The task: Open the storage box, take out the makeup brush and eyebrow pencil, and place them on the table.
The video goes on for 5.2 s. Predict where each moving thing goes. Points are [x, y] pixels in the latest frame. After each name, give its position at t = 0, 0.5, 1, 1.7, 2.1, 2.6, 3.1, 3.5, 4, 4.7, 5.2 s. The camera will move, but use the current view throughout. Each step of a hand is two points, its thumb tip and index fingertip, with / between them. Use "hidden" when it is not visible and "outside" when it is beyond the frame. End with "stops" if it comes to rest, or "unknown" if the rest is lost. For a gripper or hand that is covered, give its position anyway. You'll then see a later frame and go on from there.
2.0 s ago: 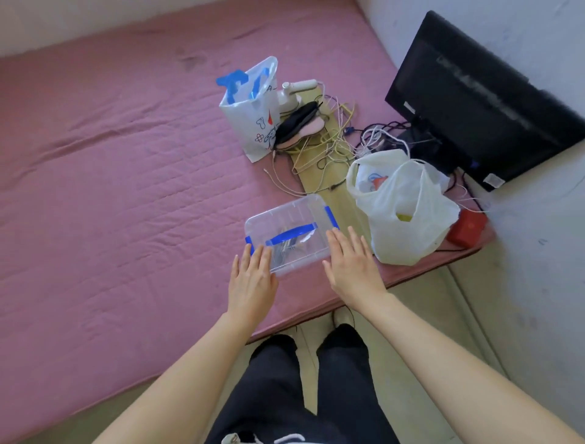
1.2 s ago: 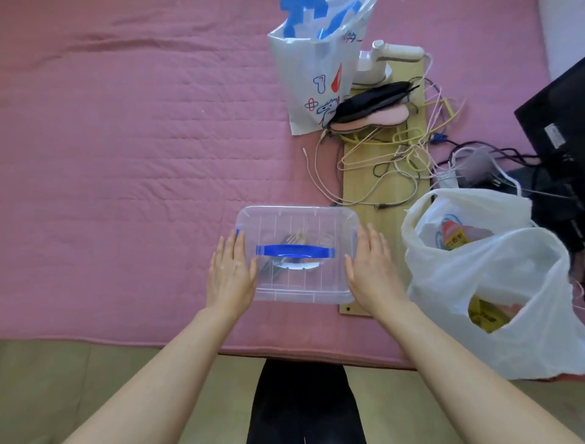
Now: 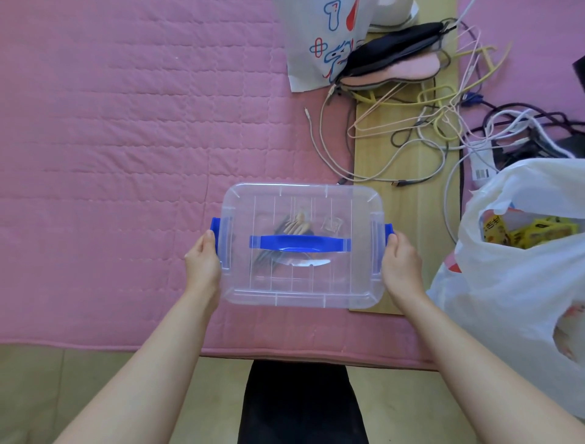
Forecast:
clear box lid with blue handle: [301, 244] [301, 244] [298, 241] [298, 143] [301, 109] [302, 146] [303, 152] stops
left hand: [210, 235]/[228, 245] [245, 241]/[239, 211] [269, 247]/[273, 230] [265, 153]/[268, 137] [271, 112]/[273, 107] [274, 149]/[277, 145] [271, 151]/[281, 143] [272, 130]/[277, 117] [267, 200]/[274, 185] [263, 242]/[267, 233] [263, 234]/[266, 229]
right hand: [394, 237]/[382, 248] [347, 238]/[352, 212] [328, 253]/[324, 236] [332, 157]/[329, 138] [327, 117]/[323, 104] [324, 152]/[319, 137] [331, 155]/[323, 137] [313, 138]/[315, 113] [321, 203]/[320, 177] [336, 243]/[330, 219] [336, 241]/[326, 227]

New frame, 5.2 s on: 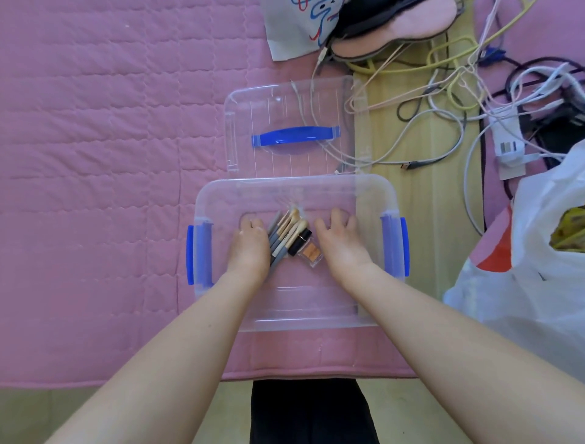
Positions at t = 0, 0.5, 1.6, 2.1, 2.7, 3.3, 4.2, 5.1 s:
gray eyebrow pencil and black tube: [298, 242] [298, 242] [301, 239] [281, 222] [261, 231] [245, 224] hidden hidden
left hand: [252, 238]/[255, 231] [262, 236]/[260, 234] [298, 246]/[289, 243] [285, 226]/[278, 247] [258, 240]/[255, 242] [250, 229]/[250, 236] unknown
right hand: [339, 241]/[326, 224] [318, 251]/[336, 236] [308, 258]/[329, 242] [323, 252]/[318, 240] [288, 243]/[284, 232] [297, 255]/[312, 255] unknown

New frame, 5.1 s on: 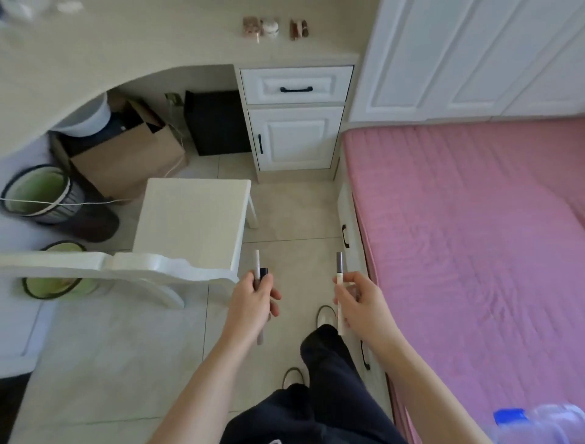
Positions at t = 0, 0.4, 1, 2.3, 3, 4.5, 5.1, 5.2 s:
gray eyebrow pencil and black tube: [261, 277] [291, 126] [279, 25] outside outside outside outside outside
white eyebrow pencil with brown cap: [340, 288] [343, 144] [320, 33] outside outside outside stops
small pink-brown eyeshadow case: [351, 290] [351, 170] [330, 69] outside hidden [336, 10] [343, 13] [341, 15]
left hand: [269, 274]/[270, 286] [291, 164]/[294, 174] [280, 78]/[283, 87] [311, 9]/[310, 10] [319, 27]/[317, 29] [325, 26]/[326, 20] [330, 15]/[327, 21] [328, 14]/[327, 20]
right hand: [335, 281]/[332, 281] [339, 170]/[338, 173] [322, 75]/[321, 79] [330, 5]/[330, 4] [330, 26]/[332, 30] [329, 19]/[340, 16] [341, 23]/[343, 25] [340, 24]/[340, 25]

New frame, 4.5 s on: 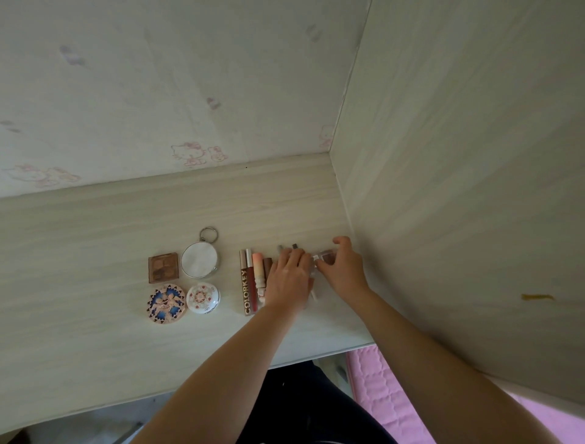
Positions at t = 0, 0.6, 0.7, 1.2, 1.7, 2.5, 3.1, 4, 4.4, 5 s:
gray eyebrow pencil and black tube: [282, 250] [294, 287] [294, 287] [294, 287] [294, 287] [294, 287] [294, 287] hidden hidden hidden
small orange eyeshadow case: [320, 259] [319, 248] [320, 244] [319, 251] [319, 250] [314, 256] [314, 264] hidden hidden hidden
small pink-brown eyeshadow case: [329, 257] [342, 262] [338, 265] [331, 275] [329, 276] [326, 275] [327, 284] hidden hidden hidden
left hand: [309, 274]/[308, 253] [316, 250]/[311, 246] [312, 244]/[311, 242] [316, 241]/[309, 238] [319, 245]/[311, 237] [309, 251]/[310, 239] [313, 329]/[330, 303] outside outside unknown
right hand: [315, 259]/[333, 239] [338, 263]/[340, 257] [336, 264]/[335, 258] [329, 274]/[333, 266] [325, 274]/[334, 270] [324, 278]/[329, 273] [331, 357]/[354, 336] outside outside unknown

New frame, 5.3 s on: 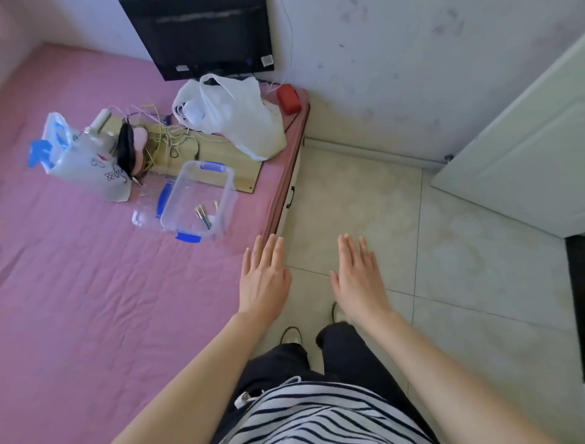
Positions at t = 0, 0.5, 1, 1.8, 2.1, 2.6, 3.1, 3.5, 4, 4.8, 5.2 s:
left hand: [282, 266]/[275, 235] [298, 201]/[281, 181] [258, 184]/[236, 172] [181, 182]/[162, 177] [184, 191]/[167, 189] [199, 215]/[188, 214] [201, 226]/[203, 224] [203, 228]/[202, 227] [203, 230]/[203, 230] stops
right hand: [332, 268]/[345, 233] [338, 180]/[334, 150] [290, 151]/[278, 128] [201, 146]/[183, 129] [195, 156]/[177, 144] [210, 185]/[189, 183] [215, 201]/[211, 204] [216, 210]/[213, 214] [220, 202]/[215, 209] [212, 201]/[203, 208] [213, 201]/[209, 207]

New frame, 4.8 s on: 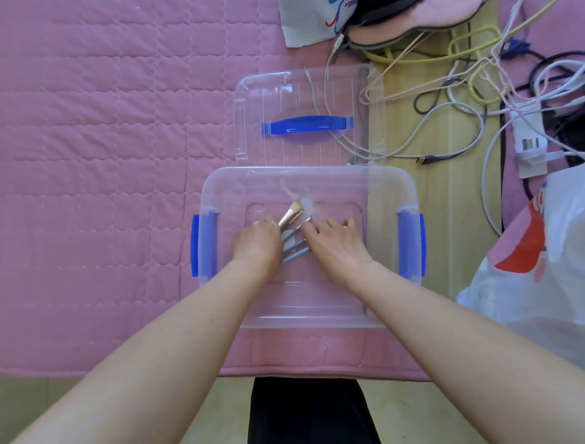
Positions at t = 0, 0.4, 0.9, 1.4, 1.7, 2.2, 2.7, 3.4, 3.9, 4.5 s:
bunch of wide gray-and-gold makeup brushes: [285, 221] [285, 220] [290, 227] [289, 230] [266, 226] hidden hidden hidden hidden hidden
bunch of slim gray makeup brushes: [296, 253] [297, 252] [306, 254] [313, 253] [318, 255] hidden hidden hidden hidden hidden
left hand: [265, 232]/[267, 226] [265, 237]/[267, 230] [275, 236]/[272, 235] [272, 243]/[272, 247] [251, 245]/[251, 244] outside unknown
right hand: [326, 237]/[309, 217] [326, 239]/[314, 230] [335, 243]/[327, 233] [343, 254]/[332, 244] [348, 261]/[349, 259] outside unknown

